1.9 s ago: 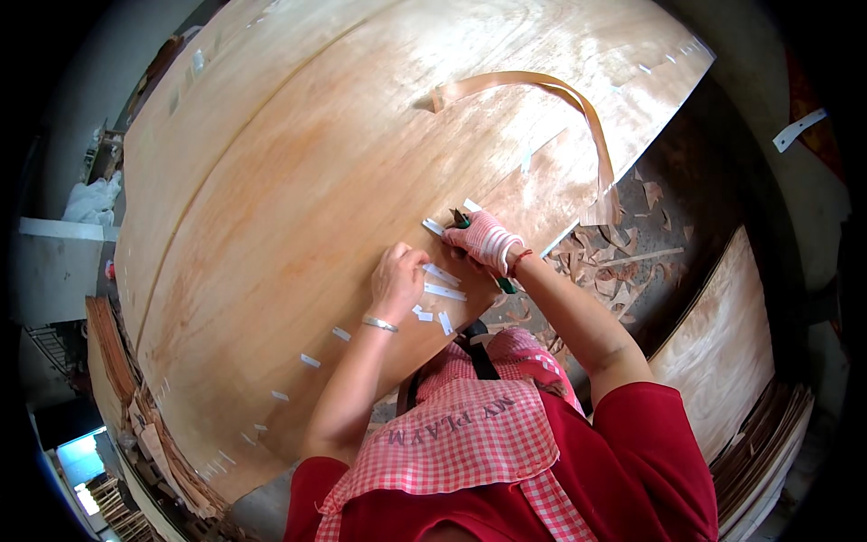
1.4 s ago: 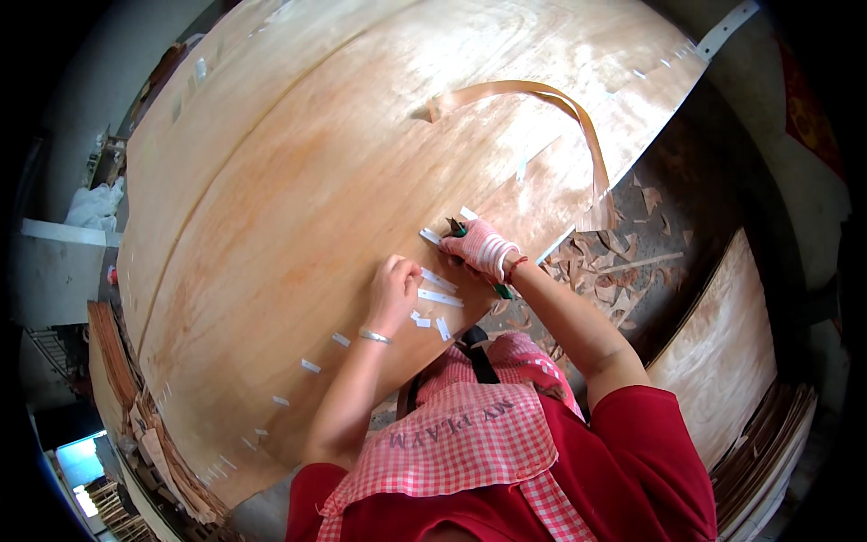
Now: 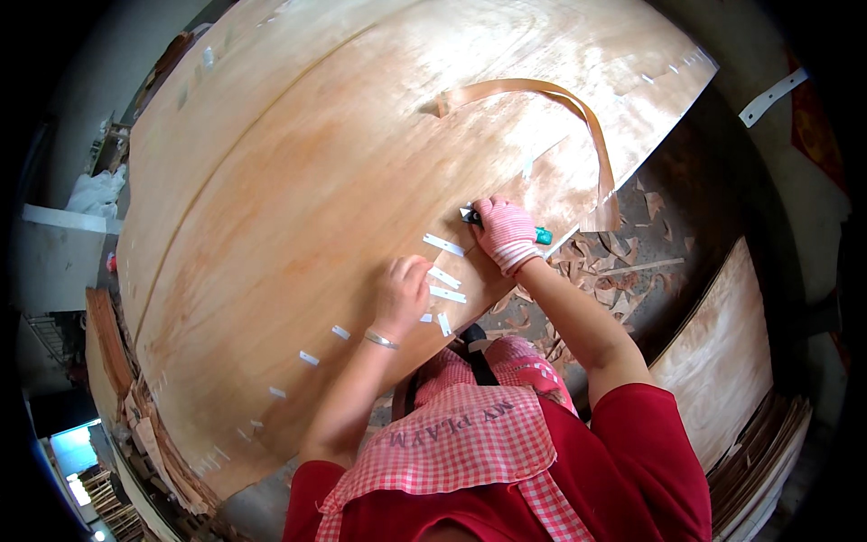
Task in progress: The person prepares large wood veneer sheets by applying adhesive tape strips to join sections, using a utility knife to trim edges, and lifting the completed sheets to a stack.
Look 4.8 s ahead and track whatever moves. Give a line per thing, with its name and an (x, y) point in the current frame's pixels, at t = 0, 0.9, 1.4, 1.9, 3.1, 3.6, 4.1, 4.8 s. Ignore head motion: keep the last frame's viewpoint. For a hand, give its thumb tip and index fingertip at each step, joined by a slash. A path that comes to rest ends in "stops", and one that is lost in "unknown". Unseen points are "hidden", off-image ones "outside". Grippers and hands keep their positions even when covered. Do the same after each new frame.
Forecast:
green utility knife: (504, 225) (540, 272) (559, 256) hidden (402, 440) (310, 488) (294, 536) (255, 493)
long white tape strip: hidden hidden hidden hidden hidden hidden (343, 501) outside
left hand: (425, 280)/(429, 264) (382, 382)/(381, 366) (354, 420)/(348, 409) (375, 402)/(368, 390) (266, 313)/(284, 242) (315, 491)/(313, 485) (298, 474)/(288, 469) (291, 453)/(288, 446)
right hand: (476, 224)/(482, 208) (520, 275)/(523, 277) (548, 249)/(544, 248) unknown

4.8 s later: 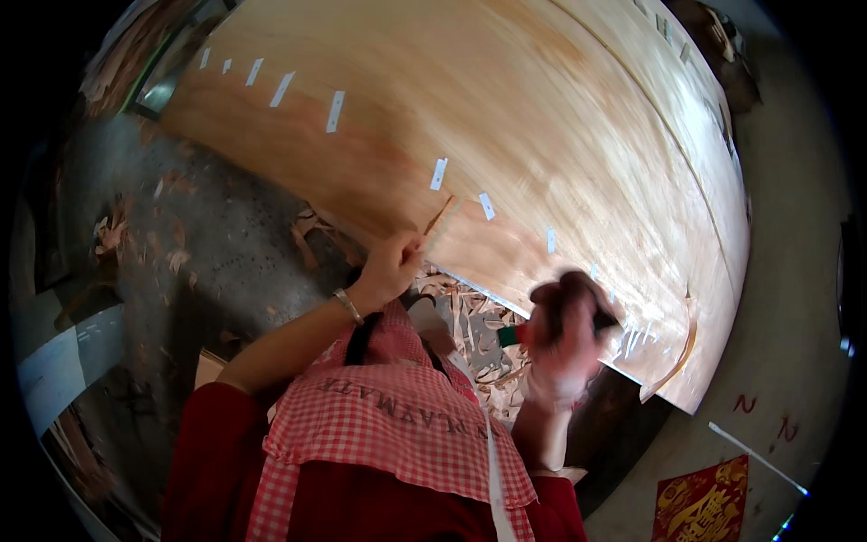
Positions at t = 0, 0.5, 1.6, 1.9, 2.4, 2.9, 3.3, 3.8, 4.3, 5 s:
green utility knife: (553, 327) (519, 265) (510, 265) (513, 276) (450, 228) (451, 224) (450, 223) (448, 224) (444, 231) (426, 251)
left hand: (420, 254)/(421, 241) (437, 257)/(434, 240) (426, 220)/(440, 209) (416, 221)/(434, 210) (414, 218)/(434, 207) (417, 218)/(438, 206) (447, 196)/(467, 198) (444, 202)/(473, 199) (420, 217)/(462, 205) (411, 236)/(449, 212)
right hand: (569, 286)/(549, 277) (507, 252)/(508, 260) (500, 253)/(503, 260) (492, 254)/(498, 265) (443, 230)/(443, 241) (441, 228)/(446, 240) (441, 227)/(445, 240) (438, 226)/(446, 240) (432, 234)/(441, 247) (417, 254)/(426, 265)

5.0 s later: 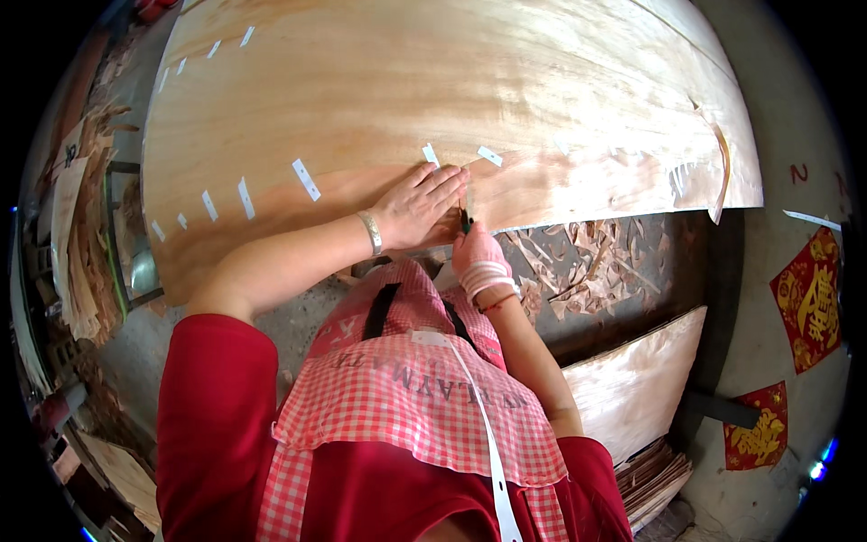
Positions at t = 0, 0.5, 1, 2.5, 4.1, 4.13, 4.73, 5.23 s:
green utility knife: (466, 224) (467, 243) (620, 401) (495, 243) (514, 289) (515, 285) (499, 251) (406, 172)
long white tape strip: (489, 431) (489, 431) (489, 431) (461, 196) stops
short white tape piece: hidden hidden hidden hidden (508, 266) (508, 262) (476, 230) hidden
left hand: (445, 222)/(461, 181) (446, 226)/(462, 183) (438, 227)/(461, 185) (440, 211)/(457, 179) (443, 231)/(456, 183) (442, 234)/(456, 186) (395, 251)/(399, 205) (373, 203)/(372, 164)
right hand: (461, 232)/(474, 234) (461, 249)/(475, 251) (580, 351)/(579, 347) (473, 226)/(470, 237) (496, 278)/(493, 284) (497, 275)/(493, 281) (475, 242)/(472, 245) (390, 173)/(395, 176)

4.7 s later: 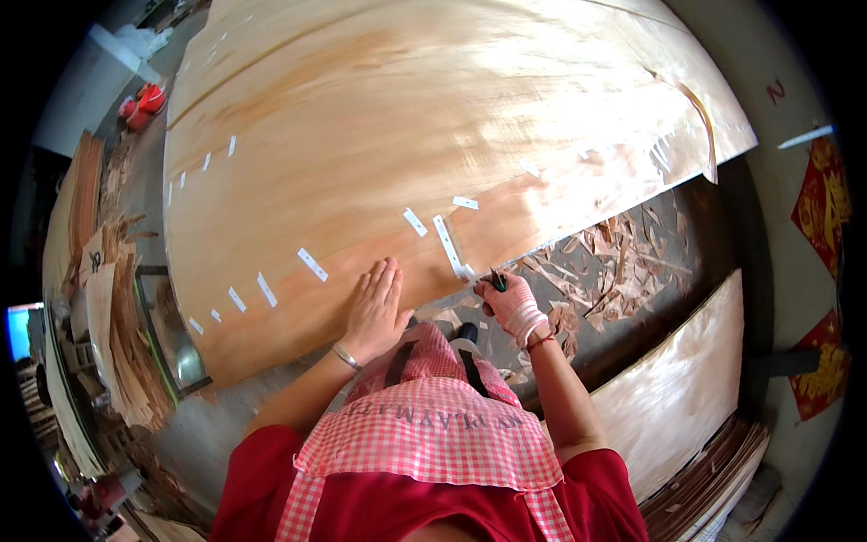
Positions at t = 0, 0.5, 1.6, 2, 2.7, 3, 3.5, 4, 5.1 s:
green utility knife: (500, 286) (397, 237) (510, 216) (489, 250) (475, 262) (542, 192) (612, 197) (666, 209) (707, 202)
short white tape piece: (469, 274) hidden (478, 215) (464, 269) (457, 274) stops
left hand: (405, 309)/(397, 268) (375, 272)/(364, 238) (487, 300)/(472, 268) (488, 315)/(473, 288) (483, 286)/(448, 271) (473, 301)/(441, 283) (551, 231)/(533, 198) (592, 207)/(585, 172) (573, 218)/(565, 180)
right hand: (476, 284)/(474, 287) (383, 242)/(389, 243) (492, 226)/(494, 235) (481, 266)/(486, 266) (484, 267)/(487, 255) (535, 208)/(536, 207) (596, 201)/(595, 207) (650, 197)/(648, 203) (700, 185)/(700, 190)

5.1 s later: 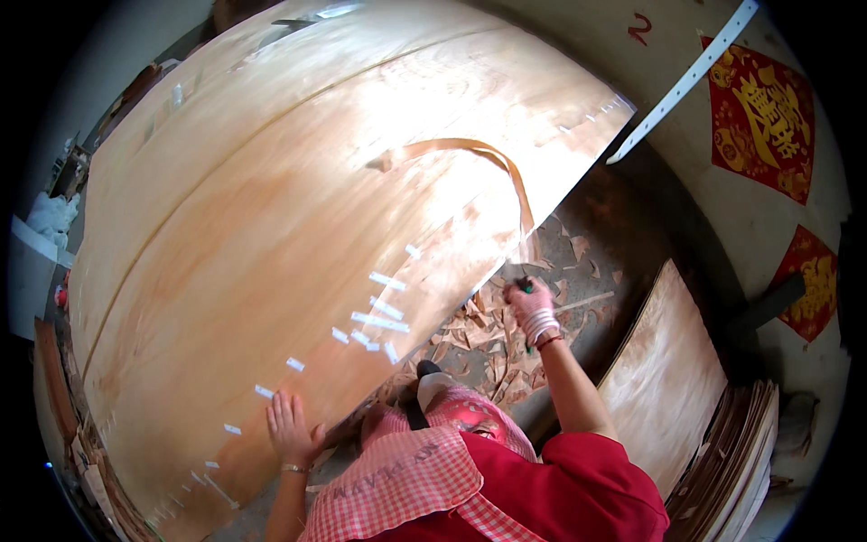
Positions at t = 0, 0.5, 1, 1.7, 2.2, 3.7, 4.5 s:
green utility knife: (526, 298) (480, 260) (424, 215) (250, 494) (209, 498) (232, 494) (254, 473)
long curved veneer strip: (496, 156) (478, 158) hidden hidden hidden hidden hidden
left hand: (319, 425)/(292, 397) (324, 421)/(298, 393) (334, 408)/(304, 380) (247, 514)/(245, 502) (214, 527)/(224, 525) (213, 515)/(225, 511) (229, 494)/(235, 487)
right hand: (506, 281)/(510, 286) (530, 219)/(536, 208) (400, 234)/(394, 230) (253, 502)/(254, 499) (214, 504)/(214, 494) (236, 498)/(232, 485) (261, 477)/(256, 463)

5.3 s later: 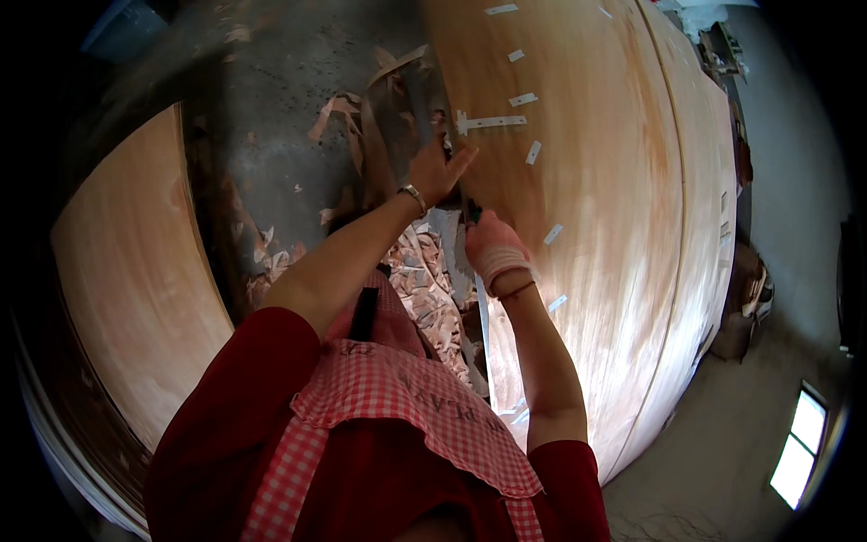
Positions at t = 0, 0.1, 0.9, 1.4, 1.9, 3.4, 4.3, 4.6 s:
green utility knife: (474, 213) (479, 238) (526, 400) (495, 421) (483, 439) (522, 386) (531, 445) (513, 421)
left hand: (470, 152)/(451, 141) (472, 153)/(452, 142) (457, 302)/(460, 279) (483, 427)/(503, 396) (465, 367)/(495, 349) (500, 392)/(525, 381) (507, 376)/(524, 371) (467, 364)/(494, 350)
right hand: (473, 227)/(485, 230) (479, 249)/(490, 251) (509, 392)/(505, 389) (481, 419)/(480, 407) (476, 429)/(470, 428) (523, 392)/(521, 392) (527, 443)/(530, 444) (509, 426)/(513, 418)

